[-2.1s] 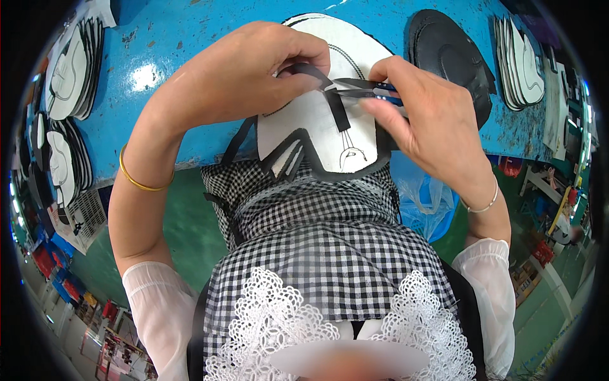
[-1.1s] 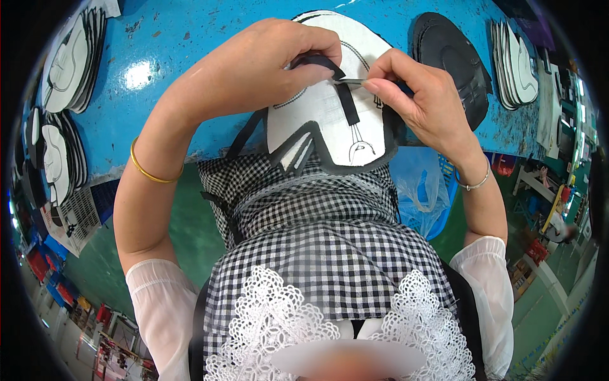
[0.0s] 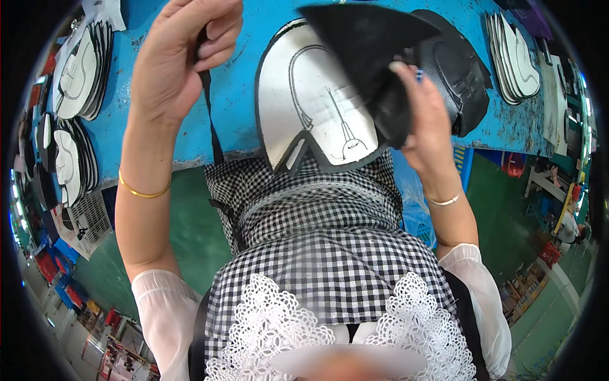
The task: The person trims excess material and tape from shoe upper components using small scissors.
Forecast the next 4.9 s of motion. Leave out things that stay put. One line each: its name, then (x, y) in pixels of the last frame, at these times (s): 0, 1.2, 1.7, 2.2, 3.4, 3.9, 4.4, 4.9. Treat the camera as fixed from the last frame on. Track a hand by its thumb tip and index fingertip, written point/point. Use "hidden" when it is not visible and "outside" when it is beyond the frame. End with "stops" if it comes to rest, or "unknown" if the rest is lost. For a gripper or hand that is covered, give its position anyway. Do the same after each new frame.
blue-handled thread snips: (417, 73) (360, 128) (355, 127) (363, 88) hidden (467, 89) (365, 108) (357, 72)
long black tape strip: (204, 67) (314, 85) (317, 82) (316, 77) (352, 67) (325, 94) (312, 81) (309, 73)
black shoe upper with white lining: (376, 57) (439, 53) (439, 53) (439, 53) hidden hidden hidden hidden
black shoe upper with white lining: (322, 100) (322, 100) (322, 100) (322, 100) (453, 65) (438, 71) (440, 50) (440, 50)
left hand: outside (314, 95)/(307, 80) (320, 88)/(313, 76) (313, 85)/(311, 75) (325, 67)/(325, 60) (323, 103)/(320, 95) (312, 90)/(301, 79) (308, 84)/(294, 76)
right hand: (408, 79)/(390, 71) (375, 123)/(374, 112) (369, 117)/(366, 105) (361, 100)/(366, 77) (500, 79)/(475, 51) (459, 88)/(458, 75) (375, 111)/(372, 100) (354, 84)/(365, 64)

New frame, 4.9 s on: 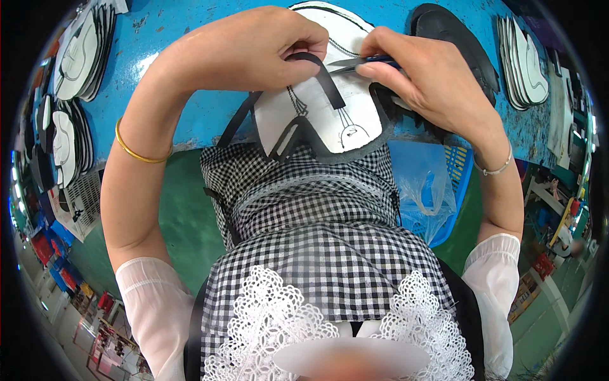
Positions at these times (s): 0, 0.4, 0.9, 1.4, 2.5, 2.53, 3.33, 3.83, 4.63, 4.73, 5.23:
blue-handled thread snips: (364, 63) (376, 75) (351, 72) (311, 116) (501, 94) (500, 102) (370, 97) (359, 77) (337, 116) (311, 128) (465, 39)
long black tape strip: (312, 61) (305, 51) (306, 56) (209, 99) (205, 55) (208, 56) (332, 80) (319, 66) (299, 31) (291, 17) (261, 119)
black shoe upper with white lining: (331, 86) (331, 86) (331, 86) (331, 86) (419, 43) (427, 51) (454, 55) (454, 55) (454, 55) (454, 55) hidden
black shoe upper with white lining: hidden hidden hidden hidden (334, 81) (334, 81) (334, 81) (334, 81) (334, 81) (334, 81) (418, 27)
left hand: (310, 72)/(297, 63) (306, 68)/(296, 57) (305, 70)/(299, 60) outside outside outside (333, 86)/(330, 79) (319, 72)/(310, 62) (298, 38)/(295, 36) (283, 26)/(284, 28) (286, 119)/(284, 112)
right hand: (360, 76)/(373, 57) (364, 85)/(374, 68) (346, 82)/(363, 61) (340, 121)/(331, 95) (470, 97)/(454, 84) (490, 99)/(470, 88) (389, 104)/(385, 88) (370, 88)/(369, 72) (363, 109)/(349, 86) (344, 125)/(333, 101) (453, 43)/(435, 32)

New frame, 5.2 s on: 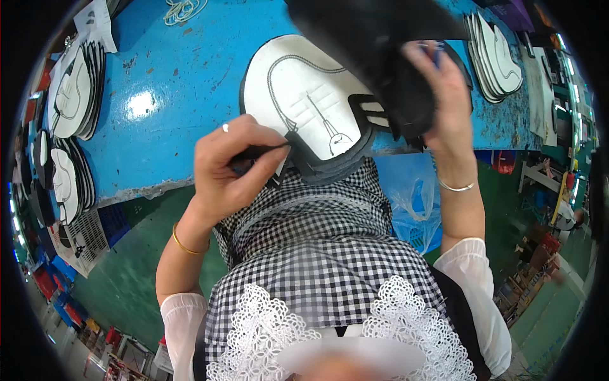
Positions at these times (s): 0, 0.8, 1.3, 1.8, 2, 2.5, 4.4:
blue-handled thread snips: (430, 51) (420, 76) (403, 89) (408, 89) (414, 91) (337, 125) (458, 58)
long black tape strip: (253, 152) (264, 153) (172, 110) (119, 167) (291, 128) (293, 110) (187, 118)
black shoe upper with white lining: (385, 48) (437, 67) (433, 64) (433, 64) (433, 64) (433, 64) hidden
black shoe upper with white lining: (309, 103) (309, 103) (309, 103) (309, 103) (309, 103) (309, 103) (409, 55)
left hand: (275, 150)/(273, 145) (277, 147)/(279, 145) (159, 117)/(161, 105) (215, 43)/(219, 38) (284, 123)/(281, 116) (292, 117)/(288, 107) (277, 29)/(271, 33)
right hand: (419, 59)/(402, 50) (404, 93)/(416, 60) (393, 93)/(387, 75) (383, 88)/(369, 73) (399, 88)/(379, 73) (347, 128)/(347, 112) (429, 74)/(420, 43)

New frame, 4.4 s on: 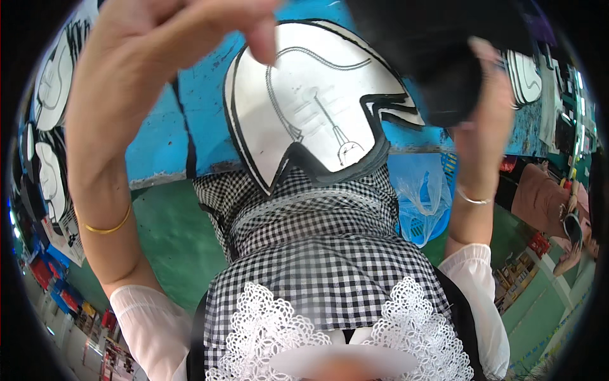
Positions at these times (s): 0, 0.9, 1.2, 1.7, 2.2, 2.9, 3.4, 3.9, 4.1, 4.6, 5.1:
blue-handled thread snips: (493, 65) (350, 116) (347, 100) (336, 77) (286, 141) (540, 94) (337, 109) (332, 85) (313, 81) (296, 155) (348, 156)
long black tape strip: (181, 110) (296, 88) (297, 83) (294, 77) (187, 85) (288, 96) (276, 91) (273, 90) (268, 85) (268, 67) (163, 102)
black shoe upper with white lining: (442, 52) (454, 58) (454, 58) (454, 58) (454, 58) hidden hidden hidden hidden hidden hidden
black shoe upper with white lining: hidden hidden hidden hidden hidden (296, 111) (296, 111) (296, 111) (296, 111) (296, 111) (448, 55)
left hand: (302, 2)/(292, 6) (292, 93)/(282, 79) (295, 92)/(286, 82) (286, 90)/(283, 76) outside (296, 110)/(292, 104) (270, 97)/(255, 89) (271, 97)/(256, 93) (273, 95)/(263, 89) (269, 77)/(269, 73) outside
right hand: (459, 75)/(454, 40) (364, 119)/(363, 103) (353, 107)/(350, 91) (329, 90)/(340, 68) (318, 137)/(312, 118) (535, 104)/(529, 83) (349, 106)/(342, 92) (329, 94)/(325, 72) (311, 97)/(317, 70) (324, 147)/(312, 129) (481, 68)/(462, 55)

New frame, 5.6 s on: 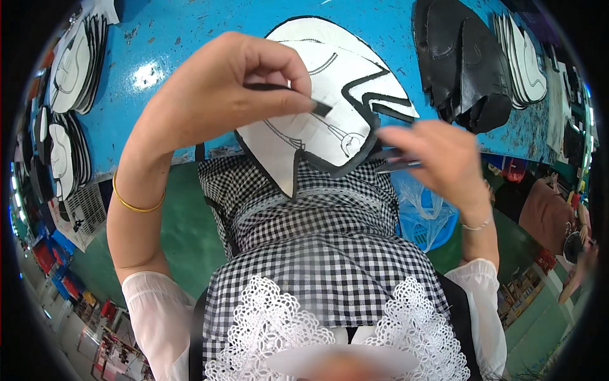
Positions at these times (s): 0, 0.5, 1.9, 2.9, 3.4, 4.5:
blue-handled thread snips: (398, 159) (360, 168) (338, 85) (403, 116) (431, 133) (372, 86)
long black tape strip: (300, 98) (311, 112) (295, 86) (320, 43) (330, 93) (331, 73)
black shoe upper with white lining: (309, 110) (323, 110) (318, 114) (470, 64) (466, 71) (466, 71)
left hand: (298, 110)/(294, 105) (309, 114)/(306, 107) (291, 96)/(291, 84) (288, 44)/(293, 39) (327, 107)/(325, 102) (322, 74)/(317, 66)
right hand: (412, 155)/(398, 130) (358, 160)/(355, 143) (334, 99)/(345, 72) (511, 89)/(498, 57) (430, 123)/(430, 107) (361, 98)/(378, 80)

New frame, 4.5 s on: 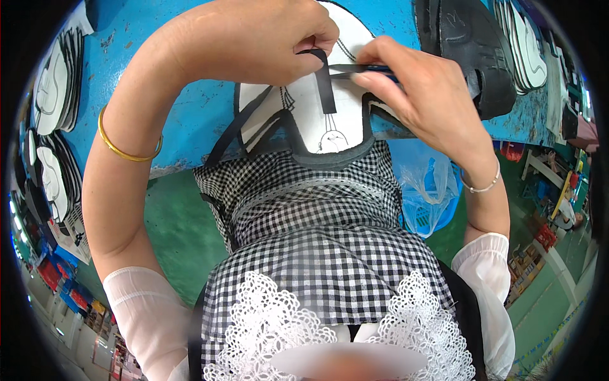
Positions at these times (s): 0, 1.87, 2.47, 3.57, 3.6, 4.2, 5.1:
blue-handled thread snips: (365, 70) hidden (374, 115) (346, 85) (351, 86) (360, 97) (357, 99)
long black tape strip: (320, 59) (314, 66) (326, 96) (313, 74) (314, 74) (318, 76) (320, 96)
black shoe upper with white lining: (328, 88) (476, 56) (466, 58) stops
left hand: (311, 61)/(305, 52) (291, 62)/(301, 58) (322, 98)/(320, 90) (304, 70)/(301, 59) (303, 69)/(301, 58) (301, 75)/(305, 63) (310, 93)/(317, 80)
right hand: (354, 83)/(371, 64) (517, 80)/(506, 53) (380, 119)/(381, 110) (351, 93)/(351, 77) (351, 96)/(353, 77) (369, 101)/(369, 86) (364, 102)/(366, 88)

